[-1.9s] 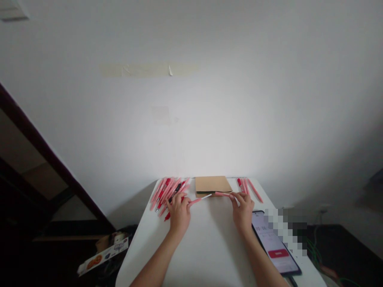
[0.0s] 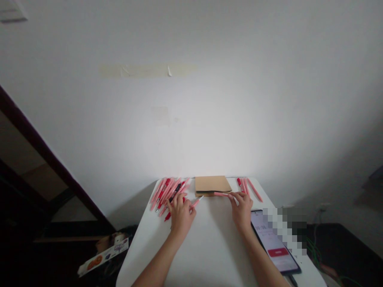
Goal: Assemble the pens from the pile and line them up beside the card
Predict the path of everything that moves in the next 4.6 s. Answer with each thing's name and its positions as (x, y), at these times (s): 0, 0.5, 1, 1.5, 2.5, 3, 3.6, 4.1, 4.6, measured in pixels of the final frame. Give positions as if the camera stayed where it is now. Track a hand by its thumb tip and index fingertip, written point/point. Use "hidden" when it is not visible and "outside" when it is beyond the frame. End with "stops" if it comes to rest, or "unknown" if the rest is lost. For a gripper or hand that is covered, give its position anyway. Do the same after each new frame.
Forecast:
pink pen barrel: (224, 195) (224, 195) (223, 195) (218, 199) (210, 206) (215, 203) (212, 206) (210, 208) (209, 208)
white pen refill: (200, 199) (188, 196) (190, 194) (190, 194) hidden hidden hidden hidden hidden
left hand: (190, 208)/(192, 208) (187, 206)/(188, 207) (189, 206)/(188, 203) (197, 209)/(198, 207) (201, 210)/(202, 210) (198, 209)/(198, 211) (201, 212)/(202, 208) (202, 210)/(204, 210) (202, 211)/(205, 211)
right hand: (230, 195)/(229, 194) (230, 195)/(228, 194) (229, 195)/(228, 194) (224, 197)/(223, 197) (219, 203)/(217, 202) (222, 199)/(220, 199) (220, 201)/(218, 200) (217, 203)/(215, 203) (218, 204)/(215, 202)

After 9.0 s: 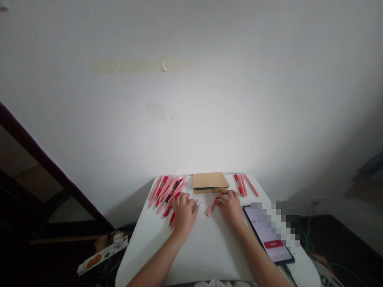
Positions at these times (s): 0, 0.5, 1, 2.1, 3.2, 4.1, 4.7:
pink pen grip section: hidden hidden hidden hidden hidden (187, 197) (197, 203)
white pen refill: hidden hidden hidden hidden (188, 191) (188, 189) (205, 198)
left hand: (196, 205)/(195, 204) (196, 204)/(195, 204) (196, 203)/(195, 204) (200, 206)/(200, 205) (188, 202)/(190, 198) (186, 198)/(186, 201) (196, 201)/(196, 202)
right hand: (218, 200)/(215, 199) (214, 206)/(213, 199) (214, 206)/(210, 198) (209, 208)/(206, 198) (220, 203)/(214, 199) (219, 202)/(214, 200) (215, 200)/(212, 193)

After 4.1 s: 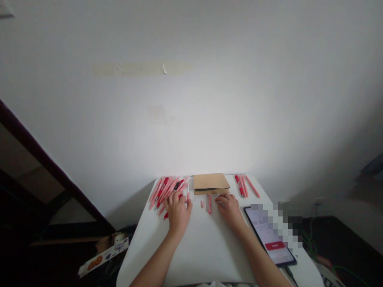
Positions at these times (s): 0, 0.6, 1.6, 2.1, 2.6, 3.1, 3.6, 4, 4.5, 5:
pink pen grip section: (188, 198) (198, 204) (197, 203) (193, 201) (192, 198) (191, 201) (190, 201) (190, 201) hidden hidden
white pen refill: (189, 190) (205, 199) (208, 200) (208, 197) (210, 195) (212, 195) (211, 195) (210, 196) (207, 201) (206, 200)
left hand: (187, 199)/(187, 202) (196, 202)/(196, 203) (195, 202)/(195, 202) (192, 200)/(192, 200) (190, 199)/(189, 200) (190, 202)/(189, 204) (190, 204)/(189, 205) (190, 202)/(189, 201) (194, 202)/(197, 200) (192, 201)/(194, 200)
right hand: (219, 203)/(215, 201) (216, 201)/(212, 194) (219, 199)/(216, 198) (221, 197)/(218, 196) (222, 196)/(219, 195) (222, 196)/(219, 195) (221, 196)/(218, 196) (221, 196)/(218, 196) (218, 200)/(215, 199) (218, 199)/(215, 198)

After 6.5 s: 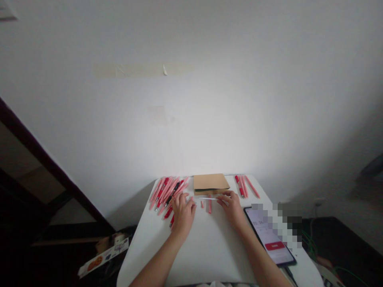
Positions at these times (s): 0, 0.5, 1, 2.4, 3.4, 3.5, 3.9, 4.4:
white pen refill: (207, 199) (207, 200) (206, 202) (199, 201) (201, 202) stops
left hand: (193, 203)/(194, 205) (195, 205)/(195, 202) (196, 204)/(198, 203) (193, 210)/(195, 208) (197, 211)/(198, 200) (198, 211)/(198, 199) (194, 215)/(193, 199) (193, 214)/(193, 199)
right hand: (219, 199)/(216, 199) (219, 200)/(216, 199) (217, 201)/(214, 200) (220, 198)/(217, 195) (219, 204)/(215, 200) (220, 206)/(215, 202) (221, 212)/(216, 204) (220, 208)/(216, 203)

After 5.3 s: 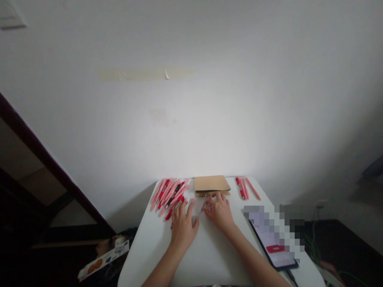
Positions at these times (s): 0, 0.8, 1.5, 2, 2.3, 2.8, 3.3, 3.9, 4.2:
left hand: (194, 215)/(194, 200) (202, 210)/(203, 206) (204, 206)/(205, 207) (204, 205)/(205, 208) (203, 202)/(204, 204) (202, 205)/(204, 206) (206, 207)/(206, 208) stops
right hand: (206, 208)/(206, 204) (220, 208)/(218, 204) (223, 207)/(216, 205) (222, 207)/(217, 208) (223, 205)/(217, 205) (217, 202)/(215, 203) (216, 206)/(214, 206) stops

